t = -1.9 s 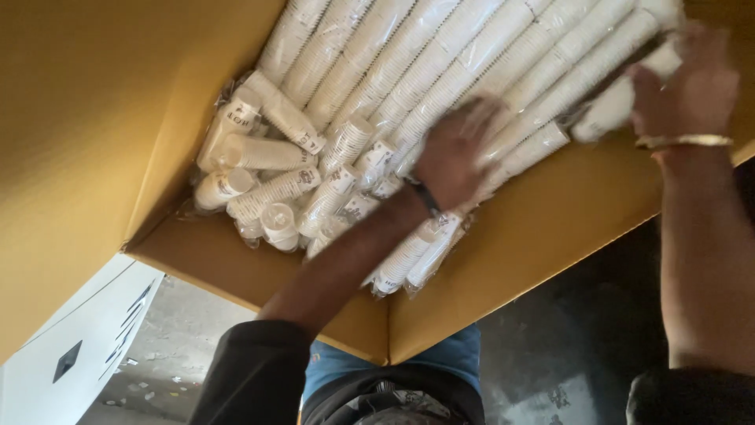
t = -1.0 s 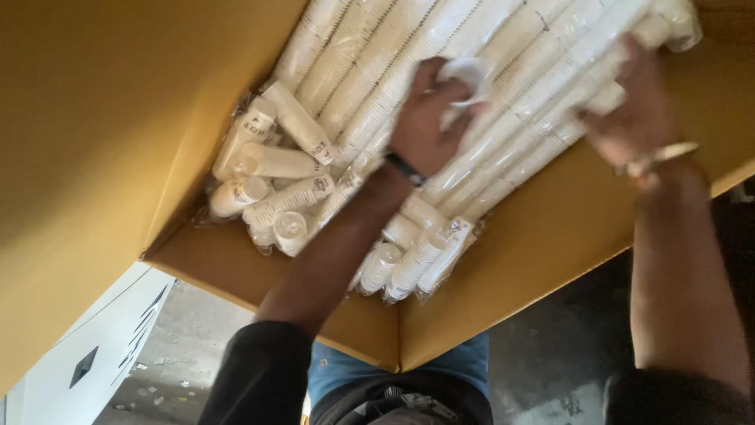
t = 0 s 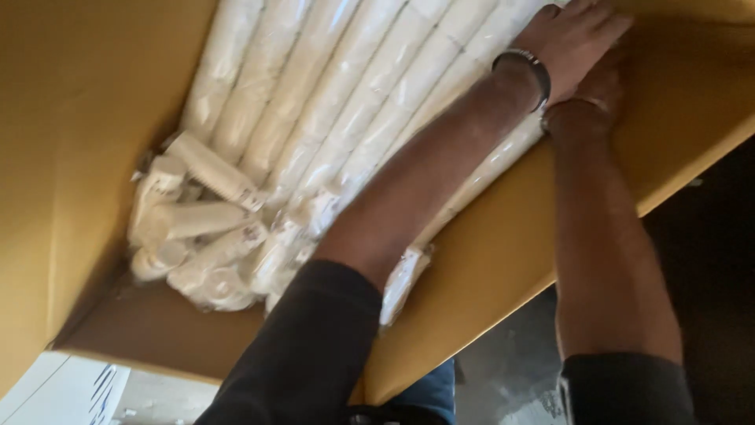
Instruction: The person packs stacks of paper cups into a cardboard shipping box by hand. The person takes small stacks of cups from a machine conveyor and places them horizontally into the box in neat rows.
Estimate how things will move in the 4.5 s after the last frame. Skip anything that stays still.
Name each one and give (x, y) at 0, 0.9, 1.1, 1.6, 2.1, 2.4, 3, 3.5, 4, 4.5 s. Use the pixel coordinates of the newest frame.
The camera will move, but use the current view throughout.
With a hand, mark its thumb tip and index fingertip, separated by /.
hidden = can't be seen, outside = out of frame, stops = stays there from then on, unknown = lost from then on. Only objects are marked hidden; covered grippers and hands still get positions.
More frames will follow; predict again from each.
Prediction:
wrapped stack of white paper cups: (614, 21) (577, 38) (577, 38) (577, 38) hidden hidden hidden hidden hidden hidden
wrapped stack of white paper cups: (360, 289) (360, 289) (367, 297) (385, 316) outside outside outside outside outside (643, 103)
wrapped stack of white paper cups: (403, 283) (403, 283) (403, 283) (407, 321) (500, 262) (480, 353) outside outside (754, 101) (615, 62)
left hand: (577, 57)/(616, 15) (511, 87)/(553, 23) (513, 88)/(536, 32) (391, 326)/(369, 281) outside outside outside/(684, 409) outside/(708, 291) outside/(691, 122) (558, 100)/(506, 133)
right hand: (559, 62)/(577, 49) (493, 78)/(551, 23) (516, 86)/(553, 23) (417, 300)/(402, 260) (528, 289)/(510, 244) (513, 365)/(483, 333) outside unknown

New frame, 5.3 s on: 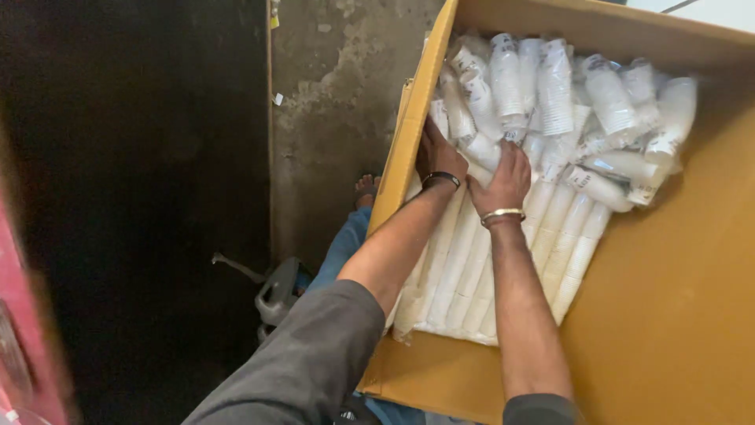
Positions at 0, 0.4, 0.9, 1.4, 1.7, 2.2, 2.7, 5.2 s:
wrapped stack of white paper cups: (439, 120) (452, 243) (452, 321) (446, 331) (433, 329) (430, 329) (432, 320) (444, 319)
wrapped stack of white paper cups: (481, 151) (490, 259) (470, 330) (466, 323) (446, 326) (448, 324) stops
wrapped stack of white paper cups: hidden (506, 254) (488, 276) (488, 276) (488, 276) (488, 276) (474, 295) (488, 329)
left hand: (453, 153)/(425, 114) (461, 261)/(435, 226) (454, 289)/(450, 266) (445, 312)/(442, 302) (440, 306)/(437, 288) (437, 308)/(434, 300) (434, 291)/(432, 290) unknown
right hand: (475, 177)/(507, 144) (478, 265)/(524, 239) (461, 314)/(479, 298) (464, 310)/(468, 307) (444, 311)/(448, 300) (445, 316)/(450, 296) (471, 294)/(476, 280) (494, 318)/(496, 294)

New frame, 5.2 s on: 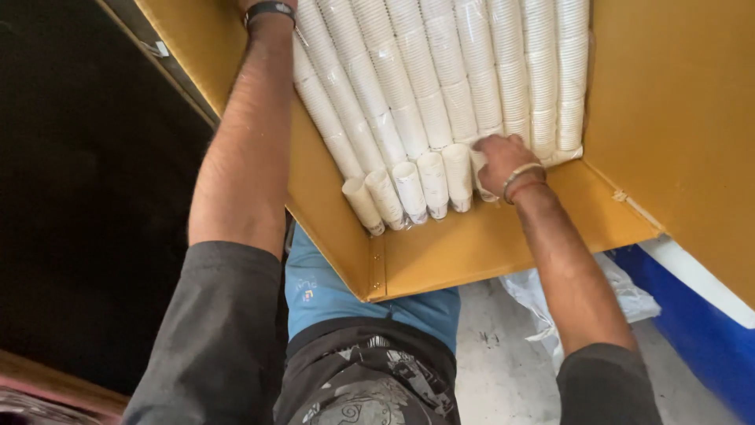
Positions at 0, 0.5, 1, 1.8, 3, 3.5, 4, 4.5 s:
wrapped stack of white paper cups: hidden (470, 152) (511, 168) (520, 173) stops
wrapped stack of white paper cups: hidden hidden hidden (440, 164) (567, 153) (550, 167) (531, 165) (531, 165)
wrapped stack of white paper cups: hidden hidden hidden outside (581, 151) (569, 150) (563, 154) (563, 154)
right hand: (485, 165)/(478, 134) (497, 174)/(510, 125) (509, 170)/(526, 144) outside (570, 172)/(592, 147) (549, 181)/(578, 141) outside outside

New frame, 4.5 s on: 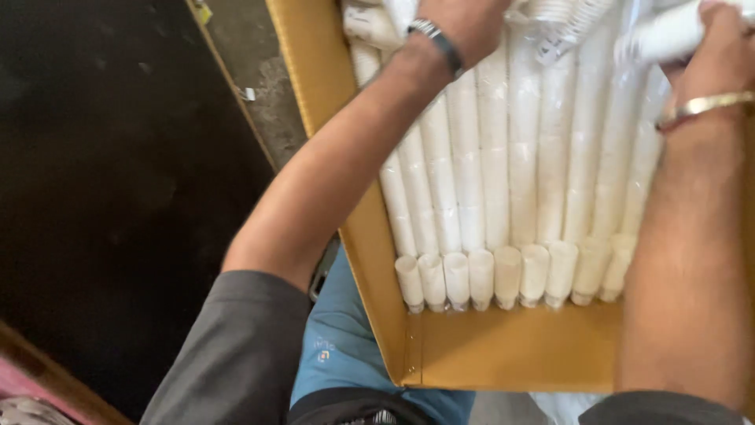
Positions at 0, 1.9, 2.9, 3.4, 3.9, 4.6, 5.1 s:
wrapped stack of white paper cups: (670, 33) hidden (653, 256) stops
wrapped stack of white paper cups: hidden hidden hidden hidden (474, 243) (465, 230) (465, 230)
wrapped stack of white paper cups: hidden hidden hidden hidden (553, 114) (492, 227) (490, 235)

